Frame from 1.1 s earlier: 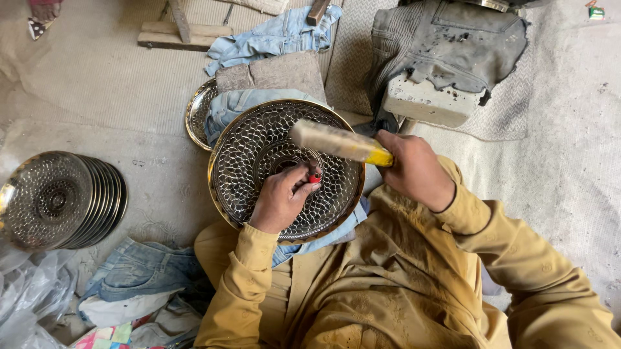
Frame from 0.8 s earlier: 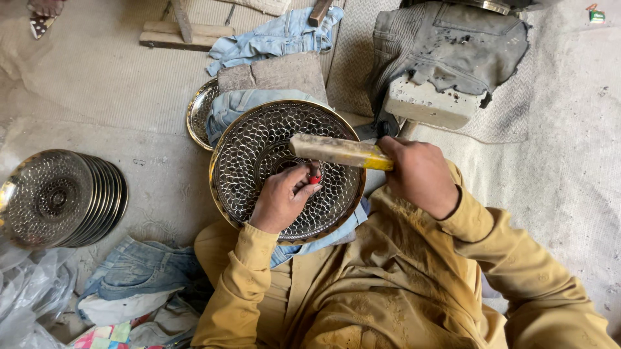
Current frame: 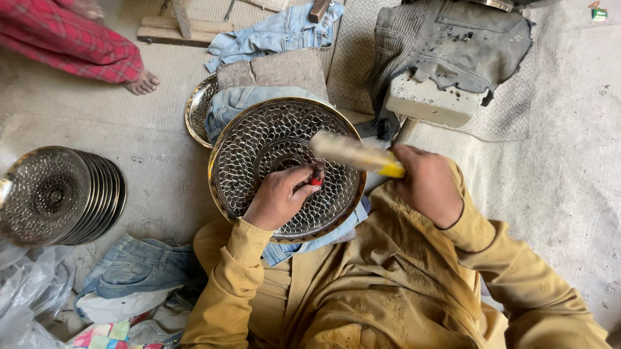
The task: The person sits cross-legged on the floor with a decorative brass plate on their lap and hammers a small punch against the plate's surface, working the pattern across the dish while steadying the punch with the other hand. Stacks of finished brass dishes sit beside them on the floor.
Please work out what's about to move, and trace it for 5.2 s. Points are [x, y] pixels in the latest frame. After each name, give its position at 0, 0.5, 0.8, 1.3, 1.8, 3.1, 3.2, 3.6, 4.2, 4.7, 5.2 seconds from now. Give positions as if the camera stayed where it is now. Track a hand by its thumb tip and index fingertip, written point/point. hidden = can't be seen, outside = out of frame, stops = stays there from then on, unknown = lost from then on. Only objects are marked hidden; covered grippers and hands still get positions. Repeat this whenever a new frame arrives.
wooden striking stick with yellow tape: [358, 155] [370, 155] [367, 163] [365, 168] [364, 178] [367, 151] [368, 135] [356, 119] [401, 138] [340, 144] [338, 148]
small red-topped metal punch: [315, 180] [315, 181] [316, 183] [315, 184] [314, 186] [254, 190] [257, 198] [276, 185] [306, 162] [312, 164] [312, 166]
left hand: [318, 188]/[320, 176] [317, 189]/[318, 177] [316, 192]/[319, 176] [315, 191]/[314, 179] [316, 193]/[317, 182] [269, 198]/[262, 183] [272, 206]/[266, 192] [293, 195]/[285, 183] [314, 168]/[307, 156] [319, 171]/[312, 161] [319, 171]/[314, 162]
right hand: [396, 178]/[394, 156] [390, 182]/[392, 164] [385, 184]/[384, 170] [388, 187]/[393, 172] [389, 193]/[393, 185] [355, 184]/[358, 172] [361, 167]/[361, 151] [354, 123]/[361, 113] [410, 188]/[418, 148] [377, 184]/[381, 144] [374, 183]/[377, 152]

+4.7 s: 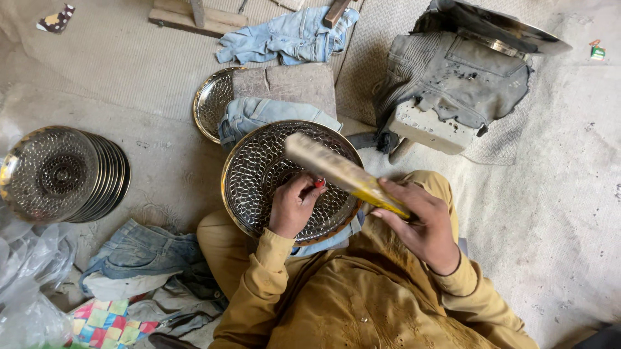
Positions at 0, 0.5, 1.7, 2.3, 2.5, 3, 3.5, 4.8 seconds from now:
wooden striking stick with yellow tape: [347, 176] [345, 180] [349, 181] [353, 182] [352, 186] [354, 183] [358, 184] [353, 188]
small red-topped metal punch: [318, 183] [318, 185] [321, 189] [321, 189] [321, 191] [319, 192] [319, 195] [316, 197]
left hand: [323, 189]/[318, 180] [324, 190]/[320, 182] [324, 194]/[322, 183] [323, 196]/[323, 185] [322, 196]/[323, 186] [321, 199]/[322, 187] [319, 201]/[321, 189] [318, 204]/[317, 193]
right hand: [376, 216]/[383, 182] [373, 215]/[379, 188] [375, 217]/[380, 196] [376, 218]/[384, 196] [377, 220]/[384, 199] [377, 220]/[386, 197] [382, 219]/[391, 196] [373, 223]/[382, 203]

